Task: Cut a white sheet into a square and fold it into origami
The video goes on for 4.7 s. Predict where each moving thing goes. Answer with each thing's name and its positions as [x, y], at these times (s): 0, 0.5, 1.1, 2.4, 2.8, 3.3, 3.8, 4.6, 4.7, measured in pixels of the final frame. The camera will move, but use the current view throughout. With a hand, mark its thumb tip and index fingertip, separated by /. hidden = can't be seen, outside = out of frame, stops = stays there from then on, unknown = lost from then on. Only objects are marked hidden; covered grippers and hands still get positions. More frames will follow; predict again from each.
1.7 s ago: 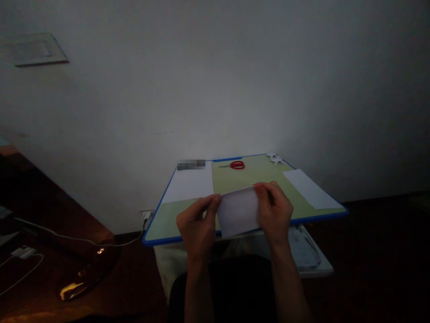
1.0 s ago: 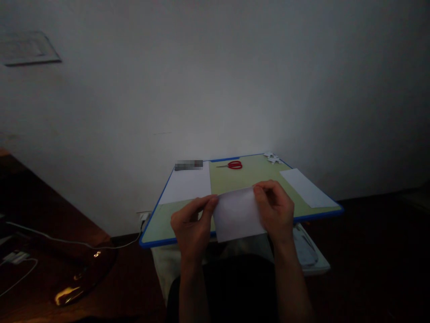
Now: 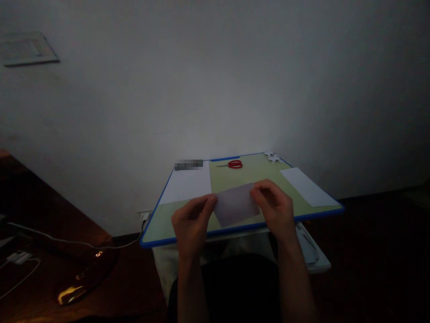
folded white paper sheet: [236, 205] [241, 237] [241, 241] [240, 235] [234, 238] [225, 241] [220, 216] [232, 192] [232, 191]
left hand: [215, 200]/[214, 199] [235, 222]/[237, 223] [229, 225]/[234, 231] [232, 218]/[234, 224] [222, 220]/[223, 226] [213, 220]/[214, 226] [197, 204]/[196, 205] [232, 203]/[220, 178] [238, 207]/[219, 175]
right hand: [252, 191]/[253, 193] [241, 222]/[239, 226] [236, 228]/[237, 230] [242, 218]/[242, 223] [248, 221]/[246, 229] [252, 220]/[251, 228] [263, 200]/[259, 193] [242, 192]/[243, 183] [240, 192]/[242, 184]

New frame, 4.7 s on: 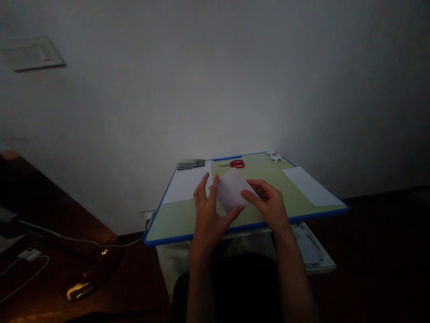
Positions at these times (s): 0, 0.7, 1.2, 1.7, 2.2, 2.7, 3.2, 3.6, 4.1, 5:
folded white paper sheet: [233, 191] [232, 194] [232, 194] [219, 195] [225, 184] [235, 197] [239, 239] [239, 223] [247, 235] [247, 230]
left hand: [239, 207]/[220, 175] [247, 220]/[212, 175] [217, 195]/[215, 184] [207, 190]/[207, 195] [206, 192]/[195, 189] [224, 199]/[217, 187] [237, 224]/[235, 220] [231, 205]/[227, 207] [235, 207]/[234, 201] [232, 204]/[232, 203]
right hand: [242, 192]/[243, 184] [250, 202]/[244, 176] [249, 191]/[249, 180] [252, 214]/[239, 199] [240, 195]/[253, 171] [247, 196]/[253, 173] [246, 215]/[242, 199] [245, 196]/[251, 174] [240, 202]/[241, 199] [242, 199]/[243, 198]

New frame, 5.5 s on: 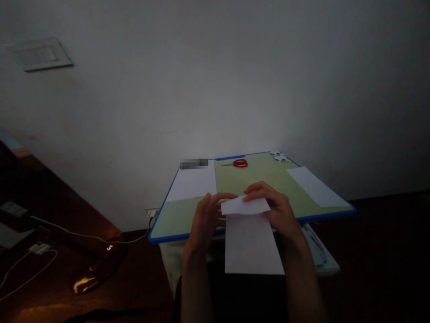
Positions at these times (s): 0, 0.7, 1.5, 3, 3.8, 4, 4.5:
left hand: [217, 195]/[236, 199] [242, 212]/[236, 198] [239, 206]/[238, 205] [239, 208]/[233, 197] [238, 211]/[236, 200] [237, 211]/[234, 199] [233, 204]/[231, 198]
right hand: [249, 207]/[244, 202] [243, 220]/[237, 198] [246, 210]/[234, 196] [247, 208]/[242, 198] [244, 211]/[241, 203] [246, 210]/[244, 202] [249, 209]/[249, 202]

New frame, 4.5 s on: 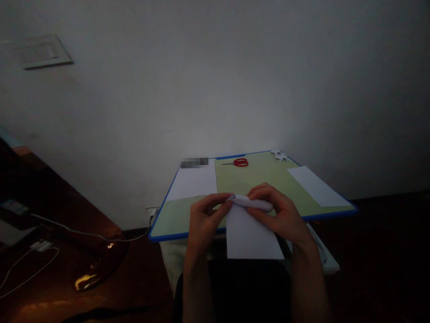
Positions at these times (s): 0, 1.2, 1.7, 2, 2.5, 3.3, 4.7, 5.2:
folded white paper sheet: [250, 228] [259, 213] [261, 222] [260, 227] [259, 230] [263, 230] [269, 239] [274, 240]
left hand: [233, 203]/[232, 196] [242, 204]/[238, 198] [242, 206]/[240, 204] [243, 207]/[241, 205] [241, 208]/[242, 207] [243, 214]/[248, 213] [242, 223]/[248, 225] [244, 224]/[251, 224]
right hand: [250, 208]/[250, 201] [254, 208]/[252, 198] [254, 212]/[253, 199] [256, 216]/[255, 200] [255, 217]/[255, 202] [257, 218]/[258, 207] [262, 220]/[264, 206] [260, 221]/[264, 218]

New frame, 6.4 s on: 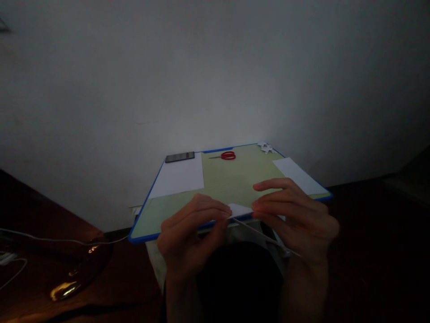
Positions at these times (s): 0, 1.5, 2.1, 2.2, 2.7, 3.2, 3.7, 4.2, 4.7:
folded white paper sheet: [249, 223] [224, 227] [231, 241] [235, 241] [244, 241] [244, 242] [242, 241] [239, 240] [241, 235]
right hand: [251, 214]/[253, 212] [243, 202]/[242, 187] [237, 218]/[229, 192] [252, 224]/[248, 185] [243, 219]/[245, 196] [249, 213]/[255, 199] [252, 210]/[262, 199] [253, 211]/[260, 200] [254, 210]/[255, 201]

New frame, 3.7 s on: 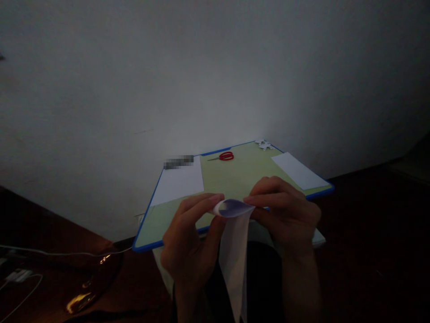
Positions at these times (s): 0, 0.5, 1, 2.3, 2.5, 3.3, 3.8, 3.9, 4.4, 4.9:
folded white paper sheet: [234, 244] [232, 243] [234, 238] [243, 236] [236, 241] [235, 248] [232, 249] [236, 250] [238, 249] [239, 251]
left hand: [224, 215]/[219, 201] [225, 216]/[219, 199] [232, 225]/[223, 206] [232, 221]/[229, 207] [239, 230]/[227, 204] [225, 228]/[233, 220] [220, 229]/[230, 223] [230, 234]/[233, 223] [234, 229]/[237, 230] [243, 230]/[240, 222]
right hand: [245, 212]/[249, 202] [245, 213]/[248, 203] [247, 212]/[244, 204] [248, 209]/[247, 207] [246, 214]/[243, 213] [243, 219]/[238, 220] [243, 218]/[238, 220] [245, 220]/[239, 222] [242, 221]/[237, 223] [245, 218]/[243, 219]

